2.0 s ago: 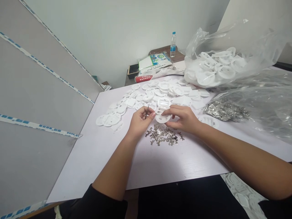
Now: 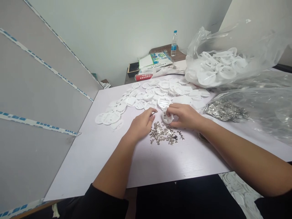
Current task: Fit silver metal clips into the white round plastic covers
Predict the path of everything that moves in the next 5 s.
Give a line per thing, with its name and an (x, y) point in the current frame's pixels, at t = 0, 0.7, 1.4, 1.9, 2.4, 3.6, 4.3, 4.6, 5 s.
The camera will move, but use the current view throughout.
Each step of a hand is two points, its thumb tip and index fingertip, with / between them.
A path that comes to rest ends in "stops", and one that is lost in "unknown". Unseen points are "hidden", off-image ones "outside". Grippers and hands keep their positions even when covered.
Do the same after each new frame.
thin dark metal tool: (153, 113) (162, 119) hidden hidden hidden hidden hidden hidden hidden
left hand: (153, 116)/(156, 113) (156, 121)/(164, 119) (154, 124)/(163, 124) (155, 124)/(165, 120) (156, 122)/(165, 119) (155, 122)/(164, 121) (156, 123)/(163, 124) stops

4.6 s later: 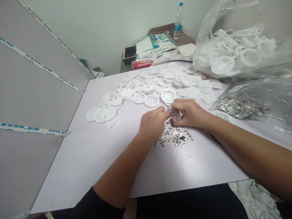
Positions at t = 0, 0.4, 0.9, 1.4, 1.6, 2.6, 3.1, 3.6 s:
thin dark metal tool: hidden hidden hidden hidden hidden (154, 112) (161, 111) (161, 111)
left hand: (160, 120)/(165, 121) (160, 120)/(167, 121) (160, 118)/(166, 119) (159, 118)/(166, 120) (160, 119)/(165, 121) (169, 109)/(165, 112) (174, 112)/(169, 115) (172, 112)/(168, 115)
right hand: (175, 119)/(181, 116) (175, 119)/(180, 115) (174, 118)/(179, 115) (174, 118)/(179, 116) (174, 118)/(179, 116) (175, 104)/(180, 117) (172, 114)/(171, 109) (172, 114)/(167, 106)

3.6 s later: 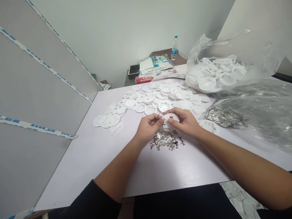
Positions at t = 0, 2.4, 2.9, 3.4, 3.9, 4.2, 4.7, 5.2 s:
white round plastic cover: (170, 121) (221, 64) hidden hidden hidden hidden hidden hidden
thin dark metal tool: (157, 118) (151, 117) (151, 117) (153, 119) (159, 123) hidden hidden hidden
left hand: (165, 119)/(163, 122) (153, 118)/(156, 118) (151, 119)/(154, 119) (151, 122)/(156, 123) (159, 125)/(163, 126) (173, 131)/(175, 132) (170, 131)/(172, 135) (164, 126)/(167, 128)
right hand: (166, 121)/(163, 115) (215, 64)/(218, 57) (173, 119)/(169, 119) (164, 114)/(164, 109) (171, 103)/(170, 102) (170, 103)/(170, 102) (168, 106)/(170, 105) (169, 107)/(170, 106)

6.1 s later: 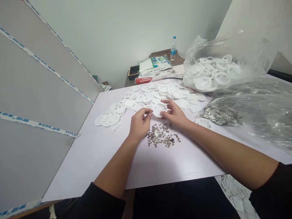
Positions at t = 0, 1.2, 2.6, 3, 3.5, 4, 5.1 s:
white round plastic cover: (159, 109) (161, 112) (158, 116) (158, 115) (160, 113) (161, 118) (162, 118)
thin dark metal tool: (146, 116) (146, 118) (146, 116) (148, 117) (148, 116) (148, 116) (156, 118)
left hand: (150, 114)/(153, 113) (154, 116)/(153, 115) (154, 116)/(151, 113) (154, 115)/(154, 114) (158, 115)/(154, 114) (158, 119)/(154, 119) (152, 122)/(159, 119)
right hand: (160, 113)/(160, 103) (161, 111)/(162, 105) (158, 115)/(156, 112) (158, 114)/(157, 110) (159, 112)/(157, 109) (154, 129)/(152, 111) (158, 126)/(158, 116)

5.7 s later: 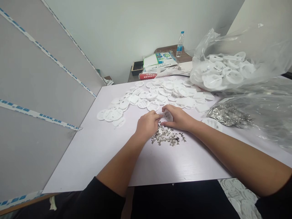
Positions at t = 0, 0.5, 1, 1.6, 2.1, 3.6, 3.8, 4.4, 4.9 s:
white round plastic cover: (167, 116) (167, 115) (167, 116) (167, 117) (167, 115) (173, 109) (171, 109) (165, 107) (164, 109)
thin dark metal tool: hidden hidden hidden hidden hidden (162, 112) (158, 114) (151, 111) (149, 111)
left hand: (156, 119)/(163, 116) (156, 119)/(163, 117) (157, 121)/(161, 121) (158, 122)/(163, 118) (155, 120)/(162, 118) (160, 114)/(165, 110) (163, 114)/(166, 112) (162, 111)/(160, 112) (162, 114)/(159, 115)
right hand: (163, 124)/(162, 113) (162, 124)/(162, 114) (163, 123)/(164, 116) (163, 123)/(164, 115) (161, 123)/(165, 114) (162, 114)/(171, 105) (166, 103)/(168, 106) (167, 105)/(164, 112) (166, 106)/(162, 114)

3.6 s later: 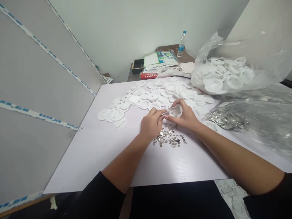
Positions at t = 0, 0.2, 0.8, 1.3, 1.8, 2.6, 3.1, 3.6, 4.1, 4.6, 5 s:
white round plastic cover: (175, 111) (174, 111) (168, 110) (167, 112) (168, 111) (169, 111) (168, 111) (171, 107) stops
thin dark metal tool: (164, 114) (161, 116) (155, 113) (152, 113) (152, 116) (150, 114) (152, 114) (159, 120) hidden hidden hidden
left hand: (162, 116)/(166, 112) (165, 116)/(168, 114) (166, 114)/(163, 114) (166, 116)/(161, 117) (165, 118)/(160, 116) (159, 111)/(161, 107) (159, 111)/(161, 109) (159, 121)/(163, 122) (166, 126)/(166, 126) (164, 125)/(164, 128) (161, 125)/(166, 123)
right hand: (165, 117)/(173, 108) (170, 106)/(171, 108) (171, 108)/(166, 114) (170, 109)/(165, 117) (169, 111)/(166, 118) (166, 119)/(166, 106) (168, 116)/(162, 106) (171, 113)/(169, 100) (171, 114)/(168, 101) stops

